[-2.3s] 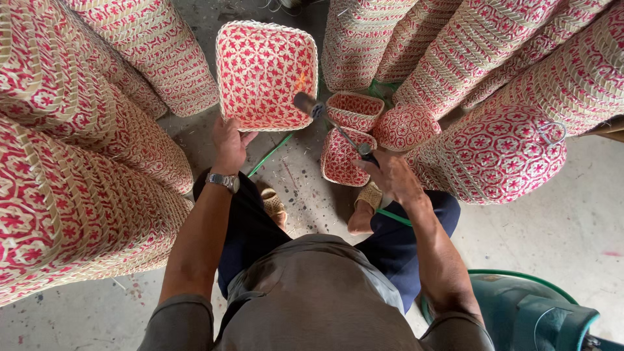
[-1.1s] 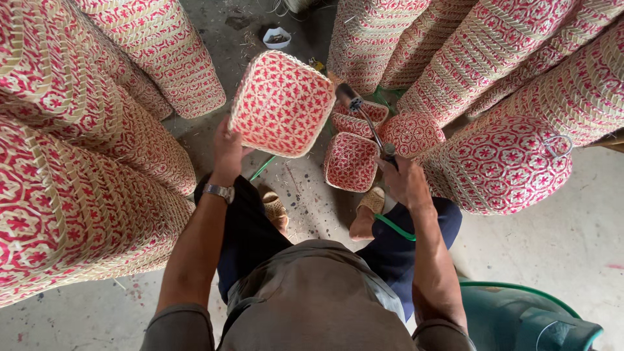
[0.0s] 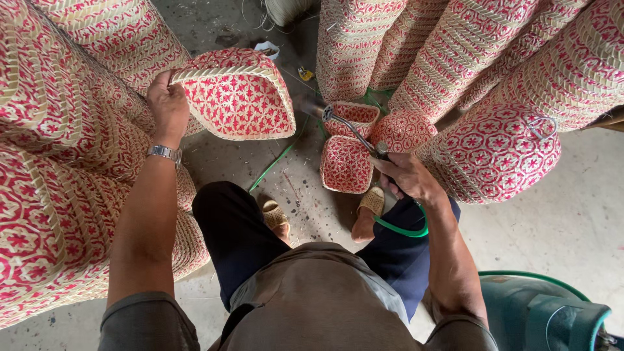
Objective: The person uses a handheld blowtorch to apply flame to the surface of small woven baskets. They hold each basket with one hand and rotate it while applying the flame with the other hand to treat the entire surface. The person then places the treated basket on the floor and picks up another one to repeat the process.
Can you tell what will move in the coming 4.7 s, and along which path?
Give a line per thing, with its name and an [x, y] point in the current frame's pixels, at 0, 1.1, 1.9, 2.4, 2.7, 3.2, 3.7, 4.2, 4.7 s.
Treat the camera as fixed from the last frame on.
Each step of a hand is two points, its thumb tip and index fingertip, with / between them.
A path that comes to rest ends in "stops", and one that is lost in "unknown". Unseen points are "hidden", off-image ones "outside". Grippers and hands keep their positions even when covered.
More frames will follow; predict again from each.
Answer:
red and cream woven basket: [237, 95] [240, 100] [268, 134] [268, 140] [256, 129] [243, 117] [229, 99] [225, 83] [223, 81]
gas blowtorch with green hose: [353, 130] [338, 130] [327, 132] [332, 124] [339, 120] [356, 118] [349, 115] [339, 135] [334, 127]
left hand: [176, 84]/[181, 73] [216, 63]/[211, 52] [242, 134]/[248, 115] [236, 125]/[238, 128] [206, 123]/[209, 122] [175, 122]/[187, 118] [165, 129]/[185, 112] [176, 125]/[187, 107] [171, 127]/[186, 107]
right hand: [375, 160]/[383, 178] [361, 164]/[370, 175] [352, 160]/[364, 168] [367, 156]/[356, 149] [380, 154]/[383, 161] [390, 152]/[386, 159] [387, 148]/[391, 162] [372, 162]/[377, 175] [368, 160]/[380, 176]

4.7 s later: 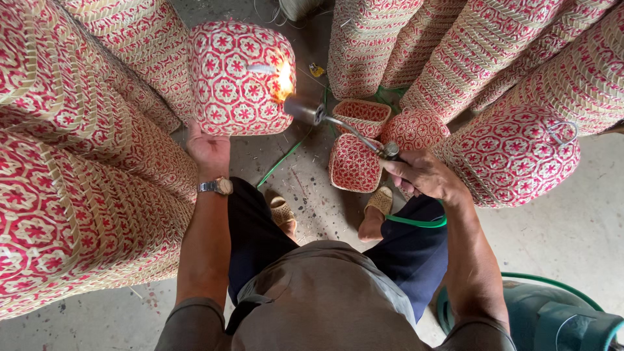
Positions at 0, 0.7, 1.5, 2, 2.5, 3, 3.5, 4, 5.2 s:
red and cream woven basket: [242, 79] [251, 99] [255, 107] [257, 108] [253, 107] [244, 97] [242, 92] [255, 96] [270, 98]
gas blowtorch with green hose: [351, 130] [355, 111] [359, 117] [324, 132] [347, 135] [353, 121] [353, 145] [347, 126] [358, 101]
left hand: [189, 122]/[204, 104] [184, 105]/[190, 106] [193, 113]/[196, 110] [219, 117]/[228, 111] [206, 119]/[215, 108] [189, 111]/[199, 107] [185, 121]/[200, 103] [208, 99]/[213, 100] [249, 123]/[254, 118]
right hand: [384, 164]/[395, 181] [389, 142]/[397, 159] [388, 145]/[395, 158] [360, 156]/[366, 162] [387, 173]/[375, 164] [387, 150]/[385, 157] [384, 168]/[394, 185] [390, 152]/[395, 161] [387, 138]/[394, 155]

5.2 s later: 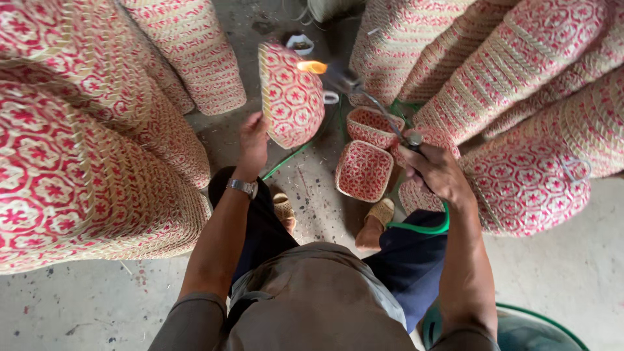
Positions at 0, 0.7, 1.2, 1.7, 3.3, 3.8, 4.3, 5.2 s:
red and cream woven basket: [291, 96] [269, 34] outside outside hidden hidden outside hidden
gas blowtorch with green hose: [381, 109] [412, 98] [401, 106] [384, 124] hidden [367, 130] [366, 121] [375, 92]
left hand: [266, 117]/[272, 113] [217, 75]/[225, 63] outside outside unknown
right hand: [405, 149]/[409, 168] [421, 142]/[419, 163] [415, 151]/[413, 165] [403, 164]/[396, 163] unknown

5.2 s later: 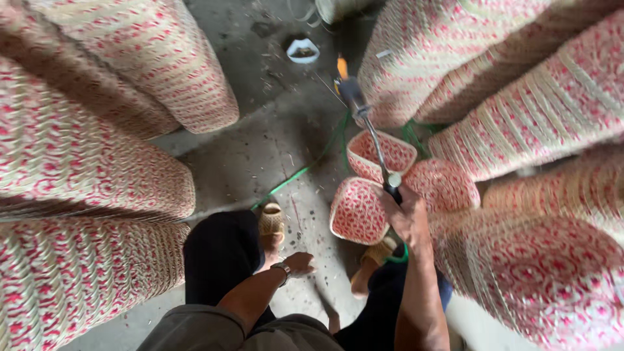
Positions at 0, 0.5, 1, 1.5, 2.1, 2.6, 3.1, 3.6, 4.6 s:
red and cream woven basket: [360, 211] [360, 211] [357, 202] [323, 211] [251, 89] [234, 84] [257, 88] [270, 112] [303, 150]
gas blowtorch with green hose: [375, 143] [400, 148] [389, 147] [403, 142] [379, 184] [361, 209] [390, 203] [404, 195] [380, 188]
left hand: [319, 268]/[314, 259] [329, 230]/[324, 223] [335, 212]/[323, 202] [308, 236]/[308, 233] [261, 146]/[254, 134] [251, 144]/[242, 132] [258, 154]/[246, 139] [258, 167]/[248, 152] [273, 185]/[268, 171]
right hand: [378, 191]/[385, 201] [399, 195]/[405, 196] [396, 195]/[402, 187] [402, 190]/[412, 179] [385, 247]/[399, 249] [379, 276]/[392, 257] [397, 267]/[413, 262] [413, 259]/[423, 255] [396, 249]/[406, 254]

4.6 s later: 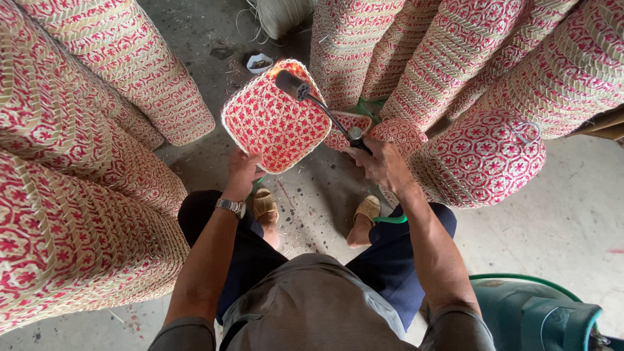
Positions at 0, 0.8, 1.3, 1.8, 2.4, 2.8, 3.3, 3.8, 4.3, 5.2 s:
red and cream woven basket: [276, 116] [268, 123] [283, 121] [277, 117] [274, 123] [294, 133] [320, 166] [315, 181] [294, 137] [279, 141]
gas blowtorch with green hose: [330, 114] [347, 115] [322, 127] [329, 146] [332, 117] [350, 106] [356, 106] [353, 114] [295, 163] [280, 161]
left hand: [262, 155]/[255, 149] [238, 150]/[230, 131] [263, 154]/[255, 140] [266, 155]/[259, 147] [278, 166]/[277, 160] [304, 176]/[306, 169] [267, 152]/[259, 137] [276, 168]/[265, 174] [264, 165]/[264, 162] [259, 169]/[256, 159]
right hand: [350, 150]/[360, 156] [357, 152]/[368, 152] [337, 164]/[345, 157] [341, 171]/[354, 164] [333, 160]/[347, 154] [331, 152]/[343, 157] [358, 152]/[370, 151] [359, 154]/[369, 148] [319, 187]/[328, 182] [312, 185]/[323, 179]

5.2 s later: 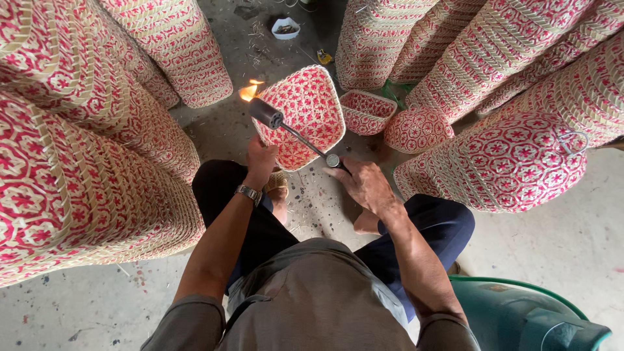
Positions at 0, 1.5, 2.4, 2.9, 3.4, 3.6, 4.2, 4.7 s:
red and cream woven basket: [299, 117] [291, 97] [281, 85] [271, 75] [273, 67] [264, 63] [272, 75] [268, 78]
gas blowtorch with green hose: [303, 140] [339, 127] [313, 142] [344, 123] [360, 120] [361, 130] [370, 111] [370, 131]
left hand: [276, 144]/[274, 133] [277, 143]/[267, 129] [270, 136]/[255, 124] [267, 130]/[251, 114] [263, 119]/[247, 108] [252, 112]/[238, 104] [245, 115]/[241, 106] [230, 106]/[231, 101]
right hand: [334, 170]/[346, 165] [348, 159]/[358, 159] [332, 164]/[345, 163] [360, 160]/[367, 153] [368, 161]/[375, 153] [377, 166]/[384, 155] [390, 153]/[389, 159] [388, 162]/[386, 163]

